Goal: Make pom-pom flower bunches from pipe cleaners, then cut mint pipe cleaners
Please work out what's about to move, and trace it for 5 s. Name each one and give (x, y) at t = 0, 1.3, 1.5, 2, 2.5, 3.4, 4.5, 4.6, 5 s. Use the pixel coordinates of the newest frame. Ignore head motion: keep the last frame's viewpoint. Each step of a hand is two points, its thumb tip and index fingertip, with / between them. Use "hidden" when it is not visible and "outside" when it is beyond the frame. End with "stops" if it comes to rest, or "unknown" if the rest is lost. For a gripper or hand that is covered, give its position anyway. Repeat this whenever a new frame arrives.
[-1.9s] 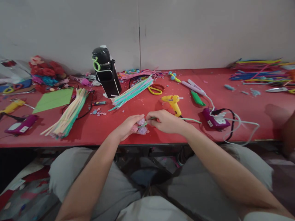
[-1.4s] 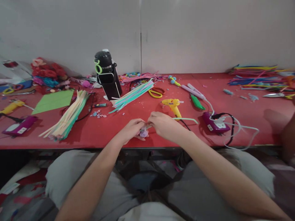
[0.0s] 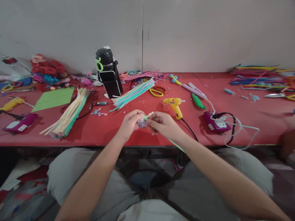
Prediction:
pink and purple pom-pom flower bunch: (142, 122) (144, 123) (147, 120) (149, 119) (148, 123) (149, 126) (152, 128) (152, 128) (151, 132)
mint pipe cleaner: (171, 141) (170, 143) (170, 142) (171, 144) (175, 143) (154, 122) (162, 120) (159, 119) (152, 123)
left hand: (143, 115)/(144, 117) (146, 116)/(148, 116) (143, 115)/(145, 114) (147, 118)/(149, 115) (145, 123)/(148, 119) (146, 123)/(148, 124) (151, 128)/(150, 130) (150, 127)/(150, 129) (151, 125)/(152, 123)
right hand: (145, 121)/(149, 122) (146, 118)/(148, 119) (147, 117)/(150, 119) (148, 116)/(150, 119) (146, 121)/(151, 123) (154, 122)/(152, 124) (157, 124)/(155, 127) (157, 122)/(153, 126) (155, 120)/(150, 123)

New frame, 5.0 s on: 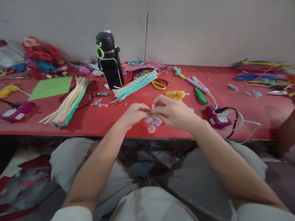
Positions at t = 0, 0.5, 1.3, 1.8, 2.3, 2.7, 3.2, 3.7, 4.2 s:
pink and purple pom-pom flower bunch: (153, 123) (153, 124) (152, 132) (153, 121) (150, 119) (149, 120) (149, 119) (149, 121) (153, 124)
mint pipe cleaner: (154, 114) (176, 110) (188, 106) (157, 109) (152, 107) (176, 123) (176, 124) (178, 126) (173, 124)
left hand: (154, 117)/(154, 115) (155, 118)/(151, 116) (153, 125)/(151, 127) (155, 116)/(153, 116) (152, 113)/(150, 112) (150, 114)/(147, 109) (152, 113)/(147, 108) (151, 115)/(149, 109) (152, 116)/(153, 107)
right hand: (158, 112)/(152, 115) (160, 114)/(157, 117) (159, 116)/(156, 122) (155, 111)/(150, 113) (153, 108)/(150, 109) (153, 105)/(152, 108) (150, 111)/(152, 113) (151, 111)/(152, 113) (151, 114)/(154, 116)

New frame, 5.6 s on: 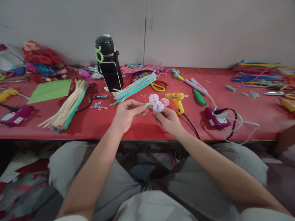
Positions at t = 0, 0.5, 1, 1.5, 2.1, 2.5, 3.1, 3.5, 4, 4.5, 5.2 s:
pink and purple pom-pom flower bunch: (158, 103) (162, 110) (155, 106) (148, 103) (165, 117) (147, 96) (164, 119) (149, 96) (154, 108) (159, 98) (169, 114)
mint pipe cleaner: (148, 105) (152, 112) (149, 115) (146, 117) (159, 108) (147, 112) (162, 103) (150, 111) (154, 109) (151, 110) (155, 111)
left hand: (148, 108)/(143, 107) (154, 113)/(150, 115) (149, 107)/(146, 111) (140, 106)/(142, 108) (151, 113)/(155, 116) (140, 100)/(141, 101) (149, 116)/(157, 119) (141, 100)/(143, 101) (146, 111)/(149, 115) (148, 104)/(149, 104) (157, 112)/(156, 113)
right hand: (154, 111)/(155, 118) (159, 112)/(157, 113) (156, 112)/(157, 118) (149, 120)/(147, 126) (161, 106)/(161, 110) (150, 118)/(149, 124) (166, 100)/(162, 103) (152, 117)/(155, 125) (165, 106)/(159, 107) (153, 116)/(157, 124) (162, 108)/(162, 113)

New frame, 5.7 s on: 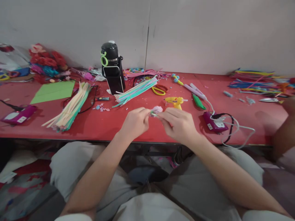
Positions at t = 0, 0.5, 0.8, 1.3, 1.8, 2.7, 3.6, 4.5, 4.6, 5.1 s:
pink and purple pom-pom flower bunch: (156, 111) (169, 111) (154, 106) (169, 127) (165, 115) (164, 114) (166, 119) (164, 126) (165, 124) (153, 112)
mint pipe cleaner: (153, 114) (156, 110) (148, 117) (161, 113) (154, 113) (153, 112) (156, 114) (157, 115) (156, 117) (148, 116)
left hand: (149, 115)/(153, 117) (157, 113)/(157, 113) (146, 110)/(149, 112) (156, 121)/(160, 124) (153, 114)/(153, 116) (154, 112)/(152, 114) (156, 114)/(153, 115) (151, 118)/(154, 119) (155, 116)/(153, 117) (145, 112)/(149, 113)
right hand: (161, 118)/(157, 121) (158, 117)/(161, 122) (149, 125)/(153, 133) (164, 109)/(163, 111) (157, 116)/(159, 121) (153, 118)/(156, 125) (158, 115)/(160, 118) (160, 109)/(159, 114) (158, 115)/(158, 119) (145, 123)/(147, 133)

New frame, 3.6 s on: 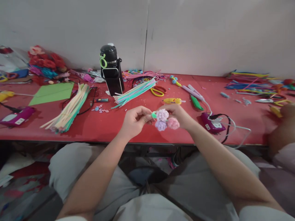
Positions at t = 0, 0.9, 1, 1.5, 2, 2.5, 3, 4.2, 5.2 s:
pink and purple pom-pom flower bunch: (164, 120) (162, 127) (163, 125) (152, 113) (156, 127) (152, 127) (150, 117) (152, 125) (152, 126)
mint pipe cleaner: (154, 115) (155, 116) (154, 118) (146, 117) (154, 120) (151, 117) (152, 114) (154, 121) (154, 121)
left hand: (155, 115)/(152, 116) (150, 119)/(152, 120) (154, 117)/(151, 118) (144, 113)/(147, 114) (150, 119)/(152, 121) (150, 113)/(148, 110) (154, 119)/(154, 116) (152, 125)/(153, 125) (152, 124)/(153, 127)
right hand: (156, 116)/(158, 119) (159, 111)/(158, 115) (156, 116)/(156, 120) (144, 124)/(146, 133) (157, 116)/(155, 121) (157, 115)/(155, 118) (155, 115)/(152, 118) (159, 118)/(157, 121) (161, 116)/(157, 121)

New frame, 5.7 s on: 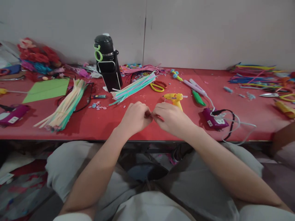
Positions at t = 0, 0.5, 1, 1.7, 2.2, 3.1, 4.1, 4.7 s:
pink and purple pom-pom flower bunch: (150, 115) (153, 121) (152, 137) (148, 119) (141, 131) (109, 110) (111, 109) (113, 108)
mint pipe cleaner: (154, 117) (155, 114) (157, 132) hidden hidden hidden hidden (116, 102)
mint pipe cleaner: hidden hidden hidden hidden hidden hidden (105, 86) (71, 76)
left hand: (150, 118)/(149, 120) (159, 119)/(155, 118) (155, 135)/(157, 134) (146, 122)/(145, 123) (147, 129)/(147, 129) (113, 106)/(113, 105) (116, 106)/(114, 106) (116, 107)/(115, 107)
right hand: (156, 116)/(153, 120) (158, 117)/(160, 116) (160, 132)/(158, 131) (153, 119)/(150, 120) (151, 125)/(150, 128) (122, 92)/(120, 94) (104, 89)/(109, 89) (64, 81)/(80, 82)

